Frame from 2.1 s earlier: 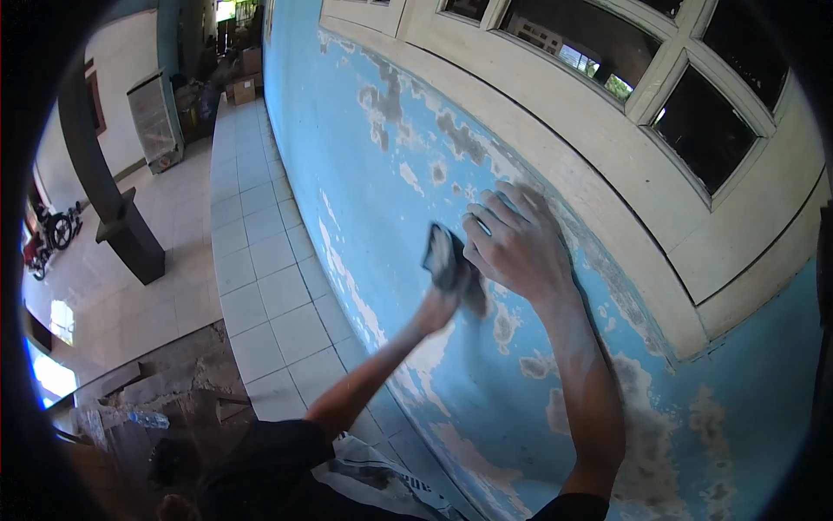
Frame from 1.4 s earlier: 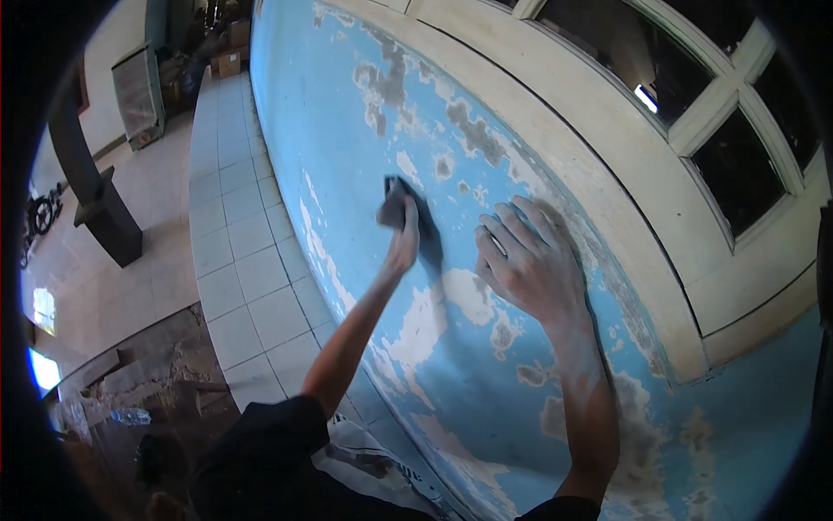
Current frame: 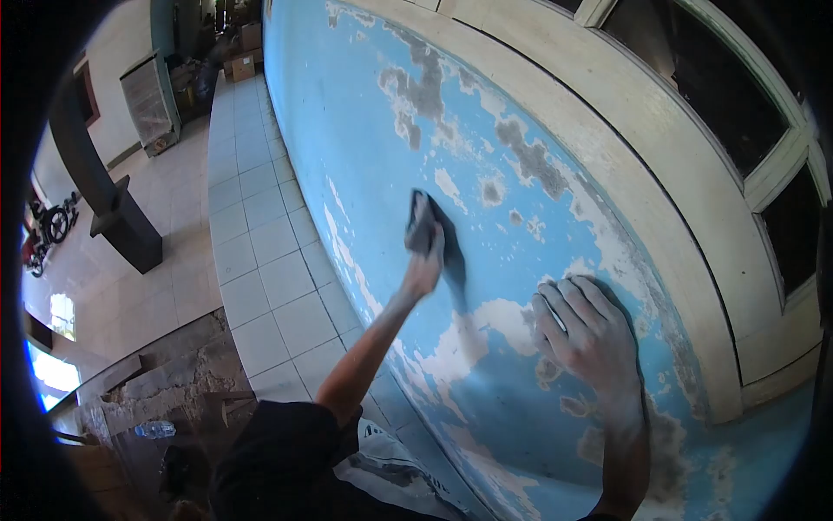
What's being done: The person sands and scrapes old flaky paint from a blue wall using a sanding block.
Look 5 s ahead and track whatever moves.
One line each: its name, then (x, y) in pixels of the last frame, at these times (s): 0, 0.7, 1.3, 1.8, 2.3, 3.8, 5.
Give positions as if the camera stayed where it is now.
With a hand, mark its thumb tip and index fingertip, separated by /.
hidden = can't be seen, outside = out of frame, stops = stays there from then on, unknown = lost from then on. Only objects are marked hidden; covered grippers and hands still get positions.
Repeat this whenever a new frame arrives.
folded gray sandpaper: (419, 223) (418, 215) (495, 384) (459, 375) (482, 386) (516, 267) (512, 244)
left hand: (439, 238)/(431, 224) (447, 225)/(448, 224) (489, 422)/(515, 392) (460, 397)/(469, 365) (369, 238)/(383, 230) (374, 122)/(384, 109) (514, 128)/(532, 133)
right hand: (541, 319)/(545, 297) (541, 322)/(546, 301) (538, 344)/(539, 327) (454, 410)/(475, 391) (454, 376)/(476, 380) (480, 239)/(517, 268) (505, 226)/(538, 259)

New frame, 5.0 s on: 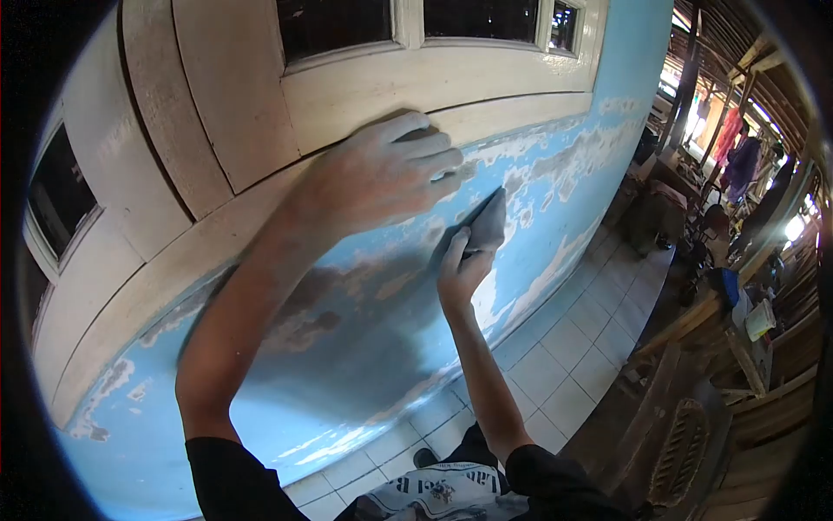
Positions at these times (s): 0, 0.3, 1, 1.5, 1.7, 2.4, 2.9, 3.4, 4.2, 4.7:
folded gray sandpaper: (487, 224) (487, 246) (466, 250) (469, 246) (486, 239) (470, 247) (476, 218) (505, 201) (419, 235) (478, 209)
left hand: (419, 186)/(445, 170) (423, 202)/(444, 176) (425, 198)/(439, 178) (425, 202)/(441, 179) (426, 201)/(439, 176) (424, 202)/(441, 177) (415, 189)/(445, 169) (417, 182)/(447, 167) (397, 161)/(429, 147) (401, 166)/(426, 153)
right hand: (462, 230)/(507, 205) (464, 261)/(480, 232) (473, 265)/(466, 242) (421, 265)/(442, 227) (431, 244)/(460, 213) (415, 284)/(424, 247) (402, 245)/(418, 204) (438, 210)/(466, 175) (370, 284)/(366, 251) (433, 215)/(456, 179)

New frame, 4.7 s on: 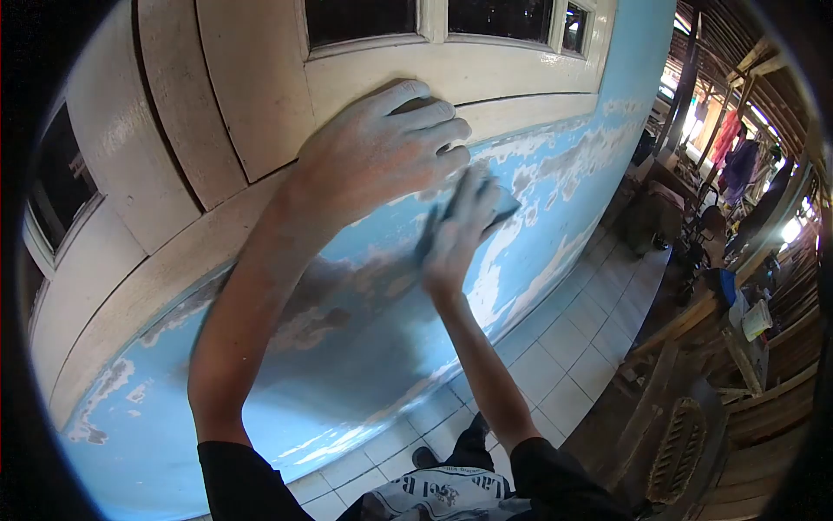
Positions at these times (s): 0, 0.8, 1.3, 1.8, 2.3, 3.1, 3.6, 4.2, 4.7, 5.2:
folded gray sandpaper: (492, 206) (510, 211) (518, 212) (502, 226) (509, 195) (510, 183) (522, 179) (526, 192) (534, 207) (521, 241)
left hand: (418, 160)/(445, 148) (420, 165)/(444, 151) (421, 164)/(446, 146) (419, 167)/(443, 145) (426, 166)/(444, 143) (406, 162)/(433, 134) (390, 152)/(427, 125) (400, 154)/(432, 127) (414, 149)/(431, 131) (429, 169)/(457, 155)
right hand: (447, 211)/(469, 176) (450, 233)/(458, 172) (454, 230)/(453, 164) (427, 237)/(439, 176) (448, 189)/(473, 141) (455, 186)/(478, 149) (465, 191)/(497, 159) (479, 206)/(507, 176) (505, 205)/(526, 189) (488, 241)/(511, 222)

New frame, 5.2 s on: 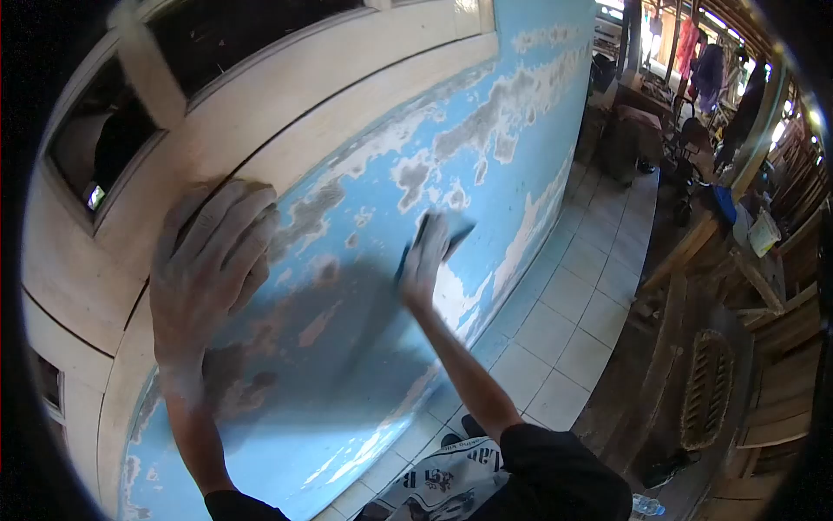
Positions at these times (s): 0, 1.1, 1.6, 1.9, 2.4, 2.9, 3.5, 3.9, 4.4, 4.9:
folded gray sandpaper: (449, 233) (480, 208) (478, 210) (499, 183) (478, 200) (502, 180) (465, 193) (475, 193) (503, 186) (511, 183)
left hand: (249, 241)/(262, 217) (423, 132)/(454, 105) (423, 134)/(451, 107) (429, 138)/(453, 111) (435, 160)/(461, 141) (439, 166)/(461, 142) stops
right hand: (410, 245)/(432, 215) (449, 215)/(465, 189) (450, 213)/(470, 191) (475, 175)/(492, 162) (453, 204)/(466, 178) (475, 183)/(485, 162) (424, 218)/(439, 185) (451, 207)/(460, 180) (482, 193)/(487, 171) (490, 179)/(505, 162)

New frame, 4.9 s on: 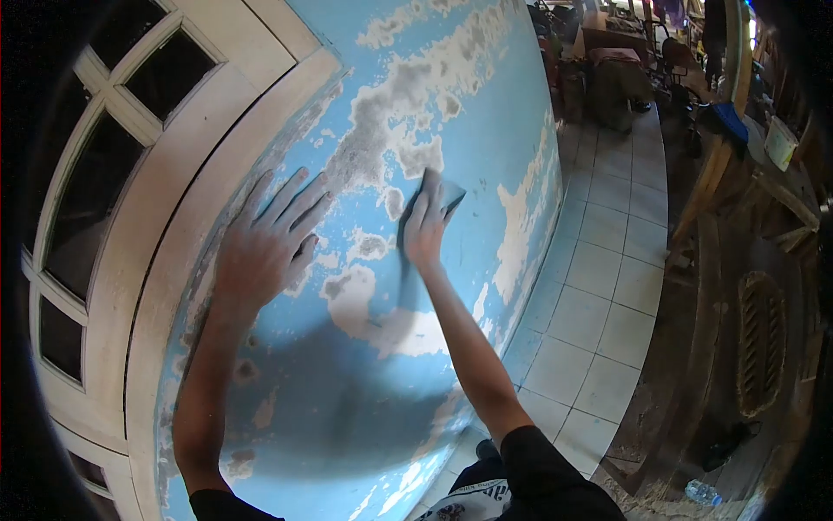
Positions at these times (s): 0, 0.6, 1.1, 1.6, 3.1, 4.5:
folded gray sandpaper: (444, 197) (402, 231) (423, 207) (422, 179) (394, 206) (410, 204)
left hand: (312, 240)/(325, 198) (310, 239)/(324, 197) (305, 240)/(324, 197) (308, 237)/(323, 196) (292, 229)/(307, 199) (377, 134)/(394, 110)
right hand: (416, 202)/(429, 176) (358, 264)/(374, 226) (401, 213)/(411, 184) (393, 188)/(400, 161) (365, 208)/(378, 177) (380, 230)/(385, 194)

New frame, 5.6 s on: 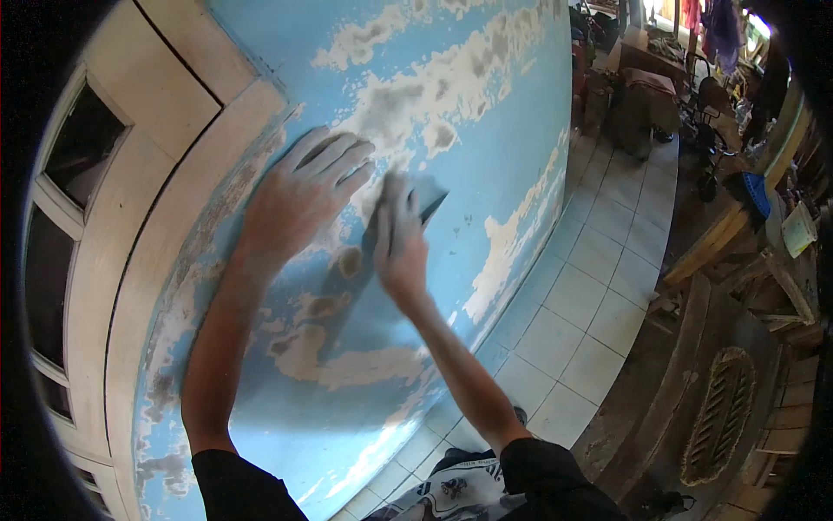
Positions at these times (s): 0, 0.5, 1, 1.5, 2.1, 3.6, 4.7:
folded gray sandpaper: (423, 199) (436, 184) (462, 170) (470, 166) (452, 214) (452, 215) (451, 193)
left hand: (342, 188)/(360, 165) (346, 190)/(365, 164) (402, 130)/(428, 113) (399, 125)/(421, 104) (406, 126)/(423, 109) (411, 132)/(427, 113) (416, 134)/(432, 114)
right hand: (388, 214)/(397, 179) (401, 194)/(416, 162) (424, 164)/(440, 140) (449, 161)/(456, 140) (424, 218)/(439, 192) (433, 216)/(439, 177) (417, 209)/(430, 177)

